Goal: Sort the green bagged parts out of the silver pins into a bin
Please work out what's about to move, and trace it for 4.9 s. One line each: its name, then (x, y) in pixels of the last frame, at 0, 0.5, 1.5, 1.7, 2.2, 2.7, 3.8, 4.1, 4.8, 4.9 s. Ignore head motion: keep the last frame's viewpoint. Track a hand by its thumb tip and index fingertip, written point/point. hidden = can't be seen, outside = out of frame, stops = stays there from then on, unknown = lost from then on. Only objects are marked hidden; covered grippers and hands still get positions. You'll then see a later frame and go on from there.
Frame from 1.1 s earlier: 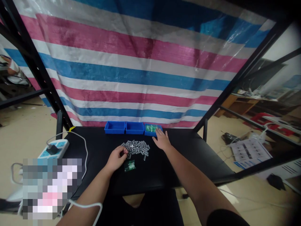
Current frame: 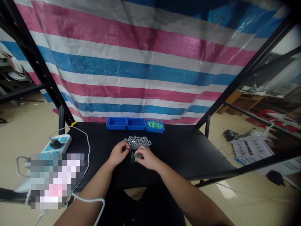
green bag of parts: (135, 156) (152, 124) (154, 125) (151, 125) (155, 125) stops
left hand: (127, 149)/(129, 149) (127, 149)/(129, 149) (128, 149)/(129, 149) (128, 149)/(129, 149) (128, 149)/(130, 149) (127, 148)/(128, 146) (136, 156)/(132, 133) (137, 156)/(137, 135) (136, 145)/(136, 136) (136, 144)/(136, 136)
right hand: (137, 159)/(135, 156) (156, 123)/(154, 122) (148, 131)/(150, 123) (149, 129)/(152, 121) (147, 134)/(150, 124) (148, 132)/(151, 125) (139, 158)/(135, 136) (138, 157)/(134, 136) (136, 146)/(135, 137) (137, 145)/(135, 137)

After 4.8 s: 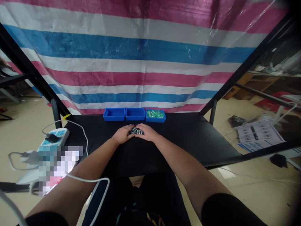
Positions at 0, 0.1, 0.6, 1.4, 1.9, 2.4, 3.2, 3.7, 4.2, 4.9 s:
left hand: (135, 135)/(135, 126) (135, 135)/(135, 126) (134, 132)/(135, 127) (133, 132)/(134, 125) (137, 143)/(135, 123) (138, 142)/(137, 125) (137, 141)/(137, 126) (131, 128)/(130, 123) (120, 123)/(115, 129) (120, 124)/(113, 127)
right hand: (136, 136)/(134, 127) (136, 135)/(134, 127) (137, 130)/(135, 128) (139, 129)/(135, 126) (135, 140)/(135, 124) (134, 138)/(133, 127) (135, 137)/(135, 127) (144, 124)/(143, 123) (153, 119)/(159, 126) (154, 121)/(160, 125)

